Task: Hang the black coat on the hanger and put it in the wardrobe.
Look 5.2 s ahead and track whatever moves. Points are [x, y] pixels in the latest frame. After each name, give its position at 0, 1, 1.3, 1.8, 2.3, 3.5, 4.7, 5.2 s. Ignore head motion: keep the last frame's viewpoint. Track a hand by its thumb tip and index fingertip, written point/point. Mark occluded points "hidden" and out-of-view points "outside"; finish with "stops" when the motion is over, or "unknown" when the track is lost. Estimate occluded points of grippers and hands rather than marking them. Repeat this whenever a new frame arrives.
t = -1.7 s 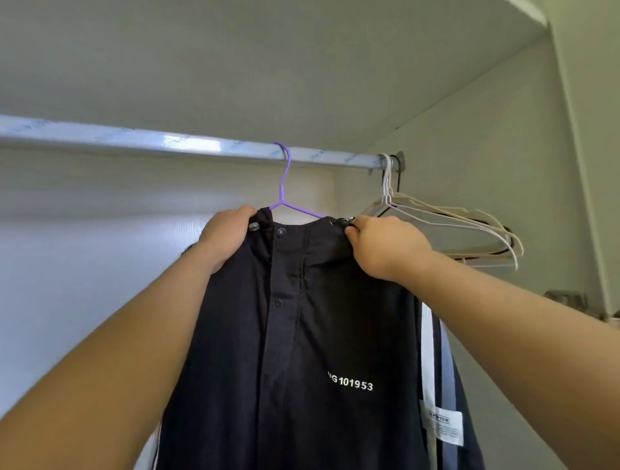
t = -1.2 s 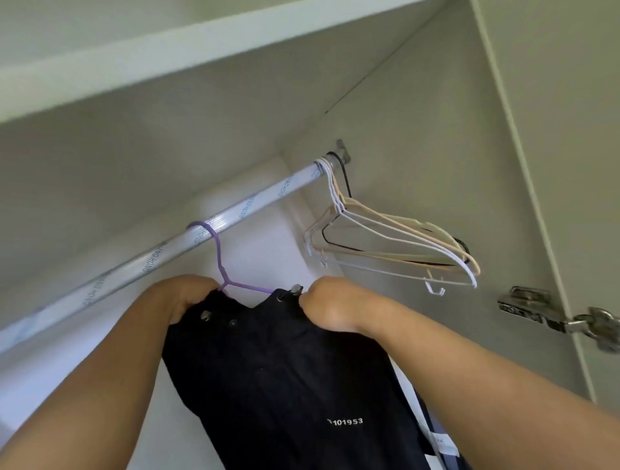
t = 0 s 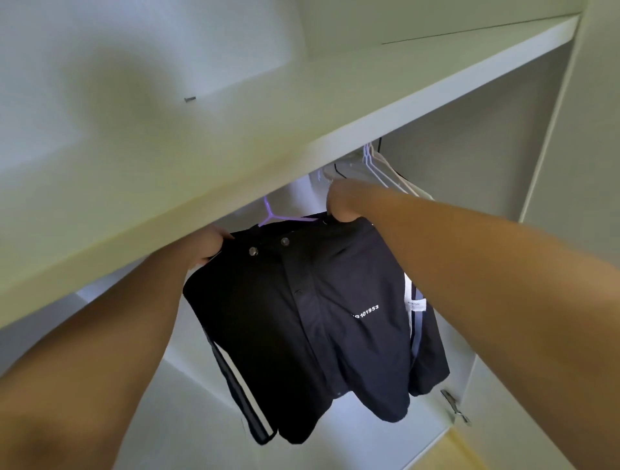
black coat with white stripes: [315, 320] [307, 293] [310, 301] [314, 315] [302, 332] outside [172, 334] [172, 334]
purple hanger: [271, 216] [271, 216] [271, 216] [271, 216] [257, 230] [52, 340] [30, 348] hidden
white wire hanger: [383, 174] [383, 174] [383, 174] [383, 174] [383, 174] [383, 174] [383, 174] [396, 203]
left hand: [226, 243]/[238, 248] [230, 228]/[238, 236] [226, 230]/[231, 237] [249, 217]/[246, 232] [245, 208]/[249, 226] [44, 308]/[50, 314] [333, 267]/[338, 277] [399, 186]/[397, 204]
right hand: [345, 207]/[345, 216] [362, 196]/[367, 204] [362, 201]/[361, 207] [329, 219]/[352, 211] [325, 307]/[332, 313] outside [385, 322]/[378, 335] [466, 258]/[453, 260]

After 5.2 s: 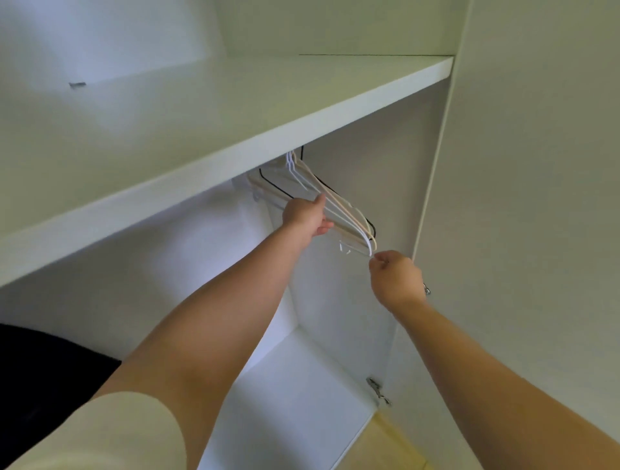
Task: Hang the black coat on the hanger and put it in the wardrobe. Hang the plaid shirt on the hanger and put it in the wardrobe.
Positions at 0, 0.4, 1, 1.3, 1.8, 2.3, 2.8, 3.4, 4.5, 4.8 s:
white wire hanger: [320, 208] [316, 205] [276, 237] [338, 338] outside hidden hidden hidden hidden hidden
left hand: [322, 193]/[321, 209] [318, 194]/[323, 204] [303, 227]/[307, 231] [343, 318]/[346, 324] outside outside unknown
right hand: [381, 259]/[371, 261] [374, 252]/[374, 248] [379, 267]/[383, 273] [401, 344]/[399, 330] outside unknown

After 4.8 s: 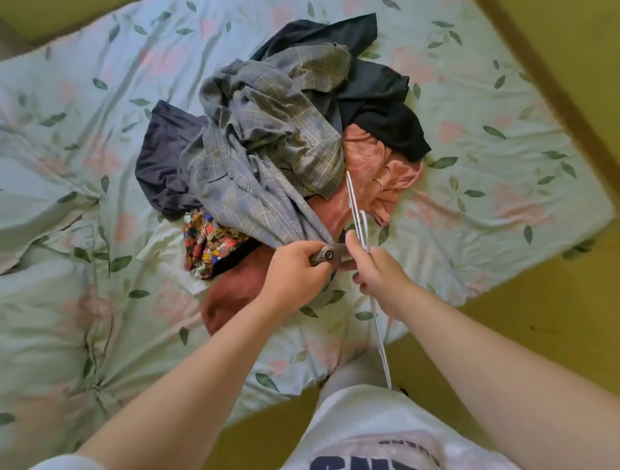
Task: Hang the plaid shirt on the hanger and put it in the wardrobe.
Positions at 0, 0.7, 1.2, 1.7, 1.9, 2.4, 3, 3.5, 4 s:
white wire hanger: [368, 271] [477, 366] [600, 398] outside [609, 408] outside outside outside outside
grey plaid shirt: [266, 150] [318, 207] [389, 265] [476, 293] [468, 320] [508, 328] [544, 350] [599, 352] [604, 344]
left hand: [332, 259]/[331, 268] [313, 241]/[333, 241] [431, 251]/[410, 219] outside outside [544, 339]/[604, 272] [570, 319]/[608, 347] [577, 362]/[606, 389] outside
right hand: [346, 229]/[340, 270] [464, 347]/[467, 348] [574, 428]/[565, 424] outside/[582, 365] [594, 403]/[580, 361] outside outside outside outside

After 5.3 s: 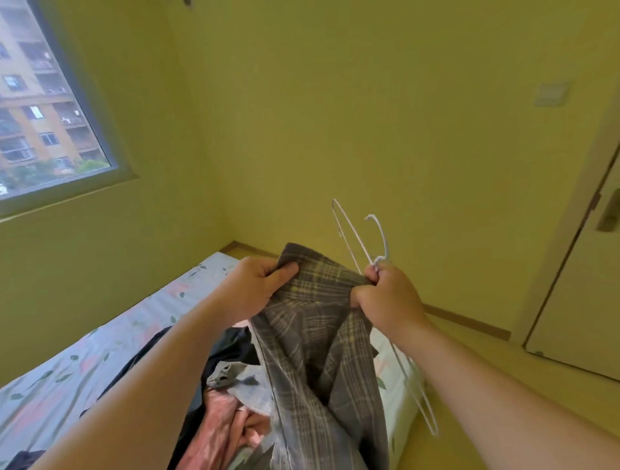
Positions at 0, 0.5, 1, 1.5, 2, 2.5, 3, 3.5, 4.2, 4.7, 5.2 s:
white wire hanger: [373, 276] [415, 258] [439, 370] [402, 404] [403, 398] [389, 404] [389, 406] [351, 348] [359, 325] [433, 349] outside
grey plaid shirt: [320, 363] [356, 351] [357, 428] [332, 421] [348, 439] [352, 447] [353, 440] [344, 405] [367, 384] [440, 412] outside
left hand: [297, 263]/[285, 291] [358, 265]/[351, 277] [325, 315]/[327, 329] [305, 303]/[306, 322] [389, 342]/[388, 366] [401, 354]/[367, 361] [390, 348]/[364, 353] [350, 306]/[334, 303] [349, 281]/[334, 284] [435, 305]/[415, 304] outside
right hand: [354, 297]/[375, 286] [391, 282]/[410, 273] [414, 312]/[433, 358] [405, 371]/[438, 401] [410, 348]/[415, 355] [412, 371]/[385, 358] [389, 402]/[389, 410] [422, 372]/[440, 381] [449, 315]/[459, 323] [549, 372]/[563, 385] outside

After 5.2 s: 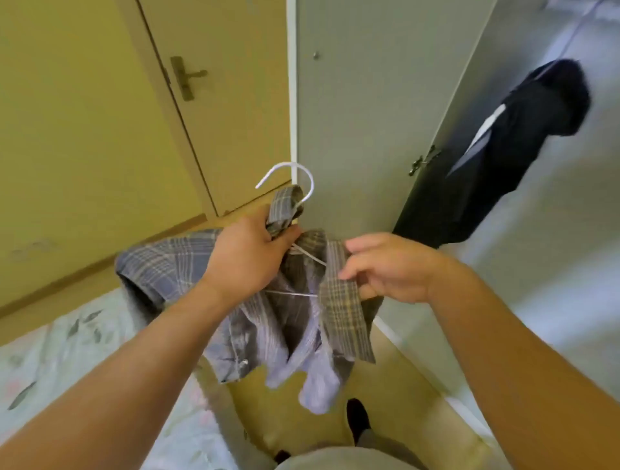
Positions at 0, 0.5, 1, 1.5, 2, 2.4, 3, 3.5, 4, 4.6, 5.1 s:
white wire hanger: [295, 264] [496, 256] outside outside outside outside outside outside outside outside outside
grey plaid shirt: [281, 310] [470, 301] outside outside outside outside [618, 234] outside outside outside outside
left hand: [297, 222]/[281, 235] [493, 204]/[472, 232] [594, 222]/[585, 230] outside outside outside outside outside outside outside outside
right hand: [340, 275]/[327, 273] [528, 274]/[529, 305] outside outside outside outside outside outside outside outside outside

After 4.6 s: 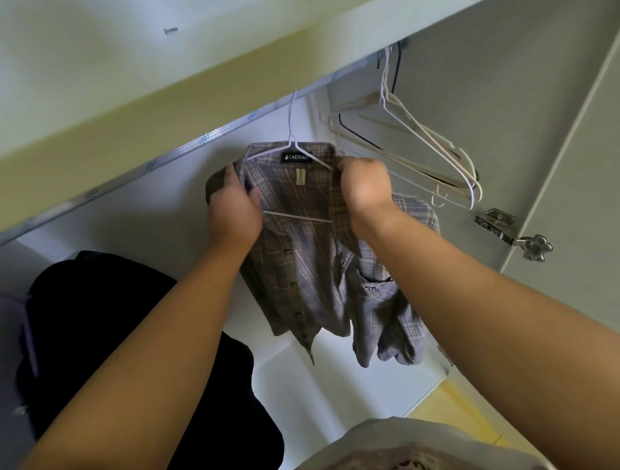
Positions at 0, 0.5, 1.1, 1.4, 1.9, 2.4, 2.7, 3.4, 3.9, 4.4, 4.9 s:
white wire hanger: [293, 172] [285, 185] stops
left hand: [252, 185]/[229, 162] [258, 203]/[239, 186] [267, 232]/[263, 245] [274, 255]/[265, 245] [288, 274]/[283, 277] [306, 288]/[292, 280] [291, 299]/[272, 295] [289, 299]/[278, 297] [252, 298]/[258, 295] [279, 296]/[277, 296] [295, 298]/[279, 286]
right hand: [341, 165]/[340, 173] [330, 176]/[325, 182] [343, 235]/[358, 220] [357, 242]/[366, 239] [380, 239]/[377, 244] [331, 253]/[340, 243] [360, 223]/[364, 227] [373, 290]/[377, 289] [365, 293]/[365, 291] [360, 288]/[365, 294] [347, 299]/[347, 308]

